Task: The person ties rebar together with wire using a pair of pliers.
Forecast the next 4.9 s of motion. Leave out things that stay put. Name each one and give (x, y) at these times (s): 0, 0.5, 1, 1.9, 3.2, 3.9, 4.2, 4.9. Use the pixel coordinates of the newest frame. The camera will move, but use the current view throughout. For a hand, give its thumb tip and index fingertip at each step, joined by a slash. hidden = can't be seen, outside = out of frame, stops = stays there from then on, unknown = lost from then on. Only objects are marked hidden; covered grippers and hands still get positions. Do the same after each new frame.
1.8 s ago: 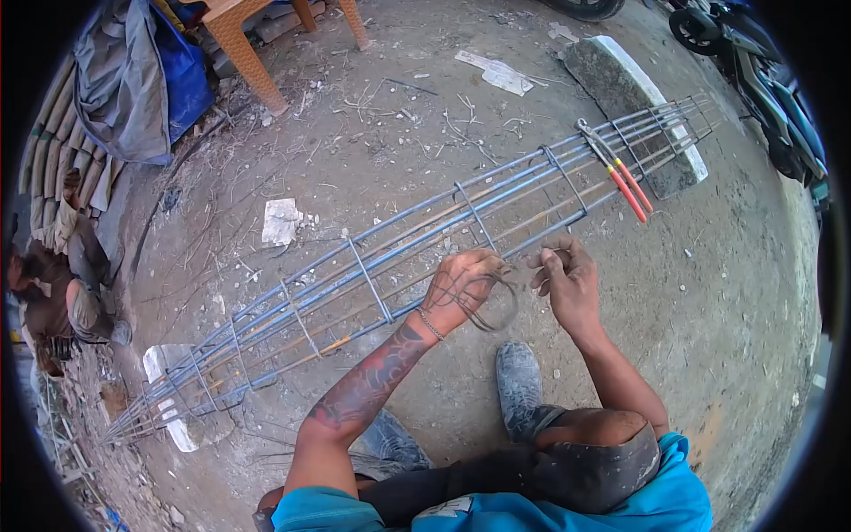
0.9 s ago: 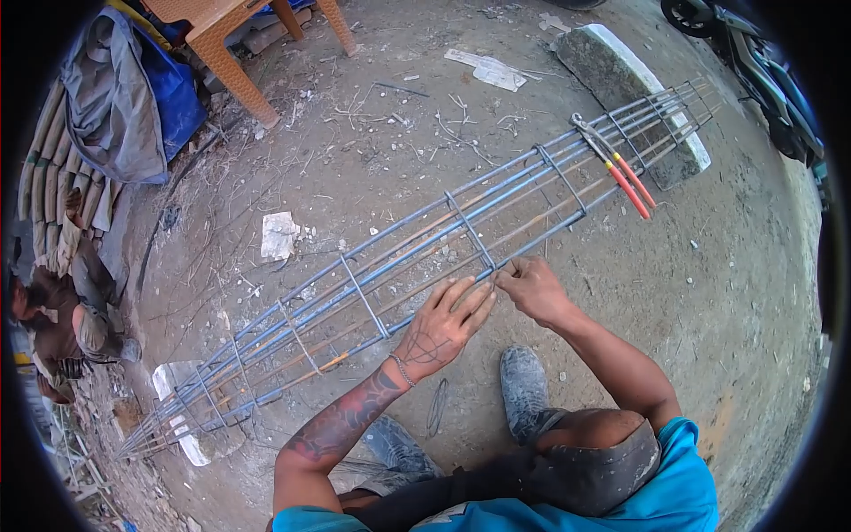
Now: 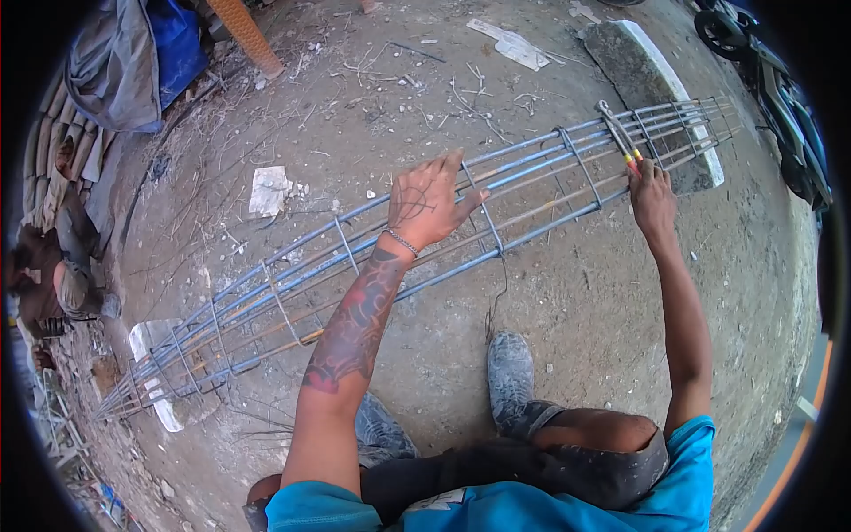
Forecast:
red-handled pliers: (624, 144) (534, 334) (515, 335) (515, 334) (543, 318) (569, 272) (567, 271) (542, 334)
left hand: (484, 195)/(458, 153) (484, 197)/(458, 156) (483, 195)/(456, 156) (483, 195)/(455, 154) (558, 321)/(557, 305) (473, 186)/(440, 177) (474, 190)/(440, 178) (552, 347)/(569, 301)
right hand: (631, 170)/(643, 164) (556, 369)/(547, 361) (539, 378)/(538, 366) (519, 374)/(512, 349) (562, 363)/(544, 368) (608, 298)/(608, 277) (602, 295)/(602, 273) (543, 367)/(542, 372)

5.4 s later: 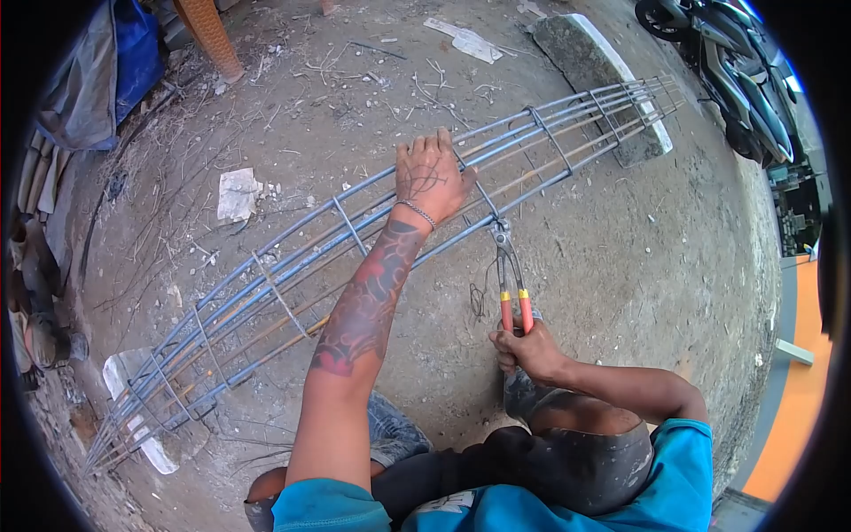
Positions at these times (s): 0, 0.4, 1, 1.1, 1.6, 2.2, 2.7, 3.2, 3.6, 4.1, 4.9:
red-handled pliers: (512, 282) (527, 279) (550, 299) (550, 283) (540, 275) (541, 269) (538, 270) (534, 274) (540, 291) (526, 302) (523, 320)
left hand: (471, 169)/(442, 129) (485, 171)/(461, 121) (564, 289)/(556, 283) (563, 291)/(556, 284) (562, 295)/(570, 282) (561, 290)/(566, 279) (545, 291)/(559, 273) (497, 297)/(481, 256) (498, 249)/(473, 224) (540, 218)/(530, 203) (510, 176)/(487, 133)
right hand: (492, 335)/(501, 342) (523, 330)/(537, 336) (555, 330)/(564, 324) (546, 335)/(560, 333) (550, 335)/(557, 315) (552, 320)/(567, 296) (555, 317)/(566, 297) (549, 325)/(543, 314) (551, 341)/(530, 303) (543, 342)/(535, 317) (545, 347)/(539, 334)

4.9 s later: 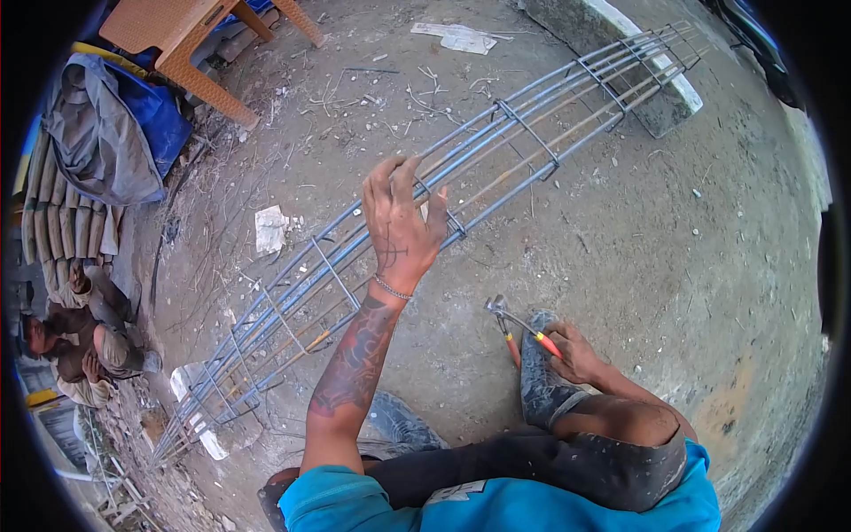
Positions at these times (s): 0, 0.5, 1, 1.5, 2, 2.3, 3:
red-handled pliers: (521, 331) (555, 265) (583, 218) (512, 276) (523, 264) (567, 253) (523, 269)
left hand: (448, 193)/(412, 155) (422, 167)/(401, 155) (420, 171)/(400, 166) (419, 173)/(401, 167) (421, 172)/(403, 164) (420, 170)/(400, 157) (346, 257)/(330, 220)
right hand: (555, 359)/(549, 344) (536, 316)/(545, 304) (558, 263)/(558, 237) (518, 291)/(520, 276) (526, 287)/(531, 272) (573, 281)/(586, 259) (480, 339)/(460, 325)

